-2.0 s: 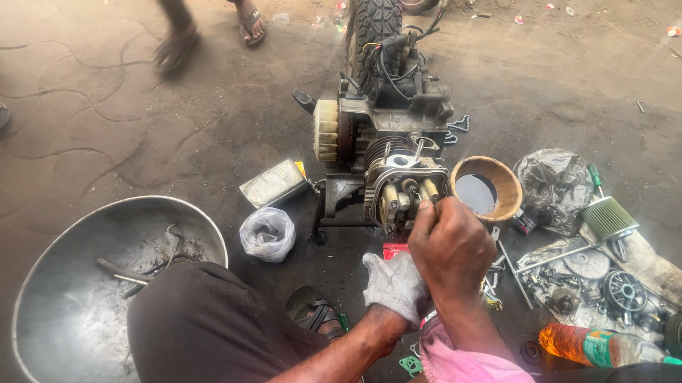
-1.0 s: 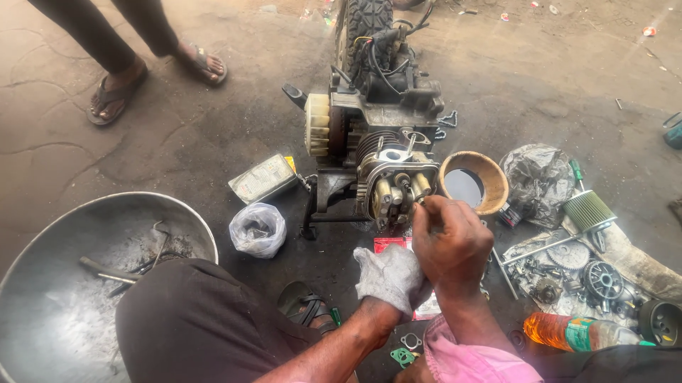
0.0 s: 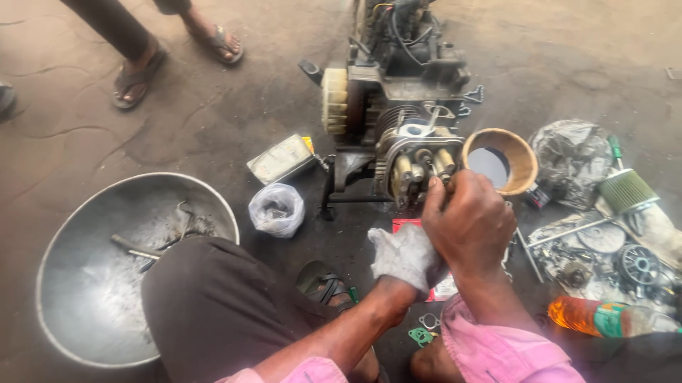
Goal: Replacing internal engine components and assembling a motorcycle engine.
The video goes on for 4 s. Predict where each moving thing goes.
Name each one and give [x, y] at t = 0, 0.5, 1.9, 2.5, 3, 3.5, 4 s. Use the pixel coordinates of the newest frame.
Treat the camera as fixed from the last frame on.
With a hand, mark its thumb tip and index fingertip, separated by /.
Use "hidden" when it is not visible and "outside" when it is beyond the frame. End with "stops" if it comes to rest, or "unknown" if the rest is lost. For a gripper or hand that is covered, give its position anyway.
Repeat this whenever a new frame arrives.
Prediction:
grey cloth rag: [401, 256] [403, 258] [399, 263] [401, 266] stops
left hand: [452, 257]/[440, 255] [452, 261]/[450, 264] [374, 266]/[379, 266] [357, 292]/[363, 290] [364, 307]/[370, 304] [449, 289]/[454, 286] [444, 260]/[434, 258]
right hand: [439, 176]/[454, 191] [439, 183]/[456, 193] [446, 182]/[451, 178] [441, 185]/[449, 187] [444, 190]/[449, 190] [452, 189]/[460, 194] [451, 181]/[461, 198]

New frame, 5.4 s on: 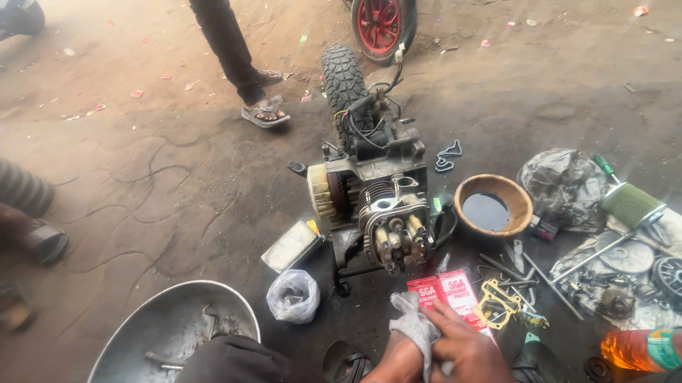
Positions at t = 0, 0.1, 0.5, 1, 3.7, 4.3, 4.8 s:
grey cloth rag: [413, 324] [412, 320] [413, 326] [461, 294] outside outside outside
left hand: [413, 308]/[438, 323] [418, 300]/[444, 311] [426, 326]/[454, 326] [419, 302]/[455, 309] outside [450, 358]/[457, 368] [444, 376]/[445, 381]
right hand: [439, 361]/[440, 349] [438, 363]/[436, 342] [424, 323]/[427, 312] [482, 310]/[466, 316] [581, 295]/[583, 297] [584, 292]/[585, 295] [581, 298]/[582, 298]

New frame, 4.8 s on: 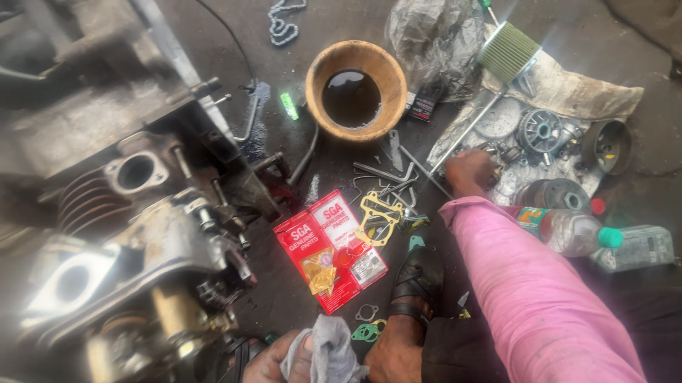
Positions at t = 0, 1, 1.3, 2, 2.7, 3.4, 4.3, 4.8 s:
grey cloth rag: [328, 351] outside outside outside outside outside stops
small metal nut: hidden outside outside outside [157, 376] outside outside [175, 376]
left hand: [309, 337]/[315, 334] outside outside outside outside outside outside outside
right hand: [455, 163]/[456, 161] outside outside outside outside/[164, 372] outside/[171, 370] outside outside/[178, 360]

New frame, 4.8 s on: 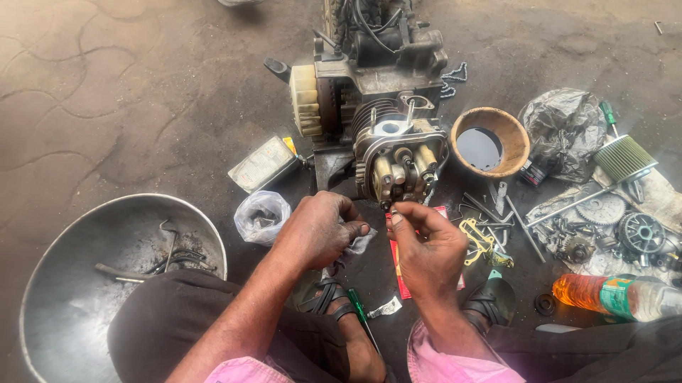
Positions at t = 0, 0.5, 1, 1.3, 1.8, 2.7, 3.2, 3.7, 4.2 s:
small metal nut: [393, 211] [383, 207] stops
right hand: [396, 216]/[398, 203] [388, 210]/[387, 200] [384, 212]/[388, 202] [379, 204]/[389, 209] [380, 208]/[389, 208] [371, 206]/[387, 211] [370, 206]/[388, 225] [375, 209]/[390, 226] [370, 204]/[389, 212]

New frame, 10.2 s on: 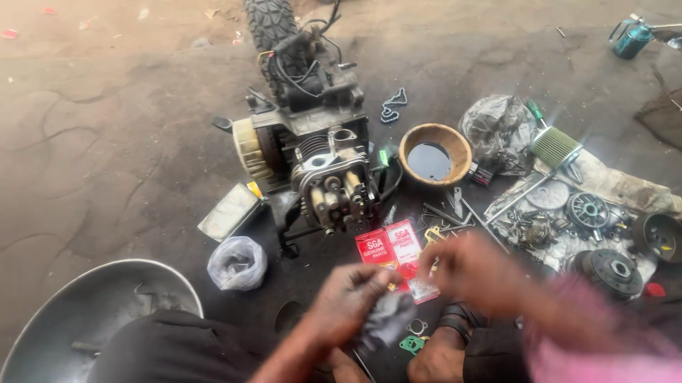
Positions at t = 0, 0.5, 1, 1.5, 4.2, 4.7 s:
grey cloth rag: [388, 318] [387, 326] [387, 289] [377, 284] hidden hidden
small metal nut: [434, 267] [407, 282] hidden hidden hidden hidden
left hand: [386, 281]/[394, 289] [395, 299]/[393, 301] [376, 263]/[376, 268] [359, 253]/[363, 256] unknown
right hand: [432, 271]/[425, 268] [405, 301]/[405, 295] [390, 298]/[383, 291] [402, 282]/[395, 280] unknown

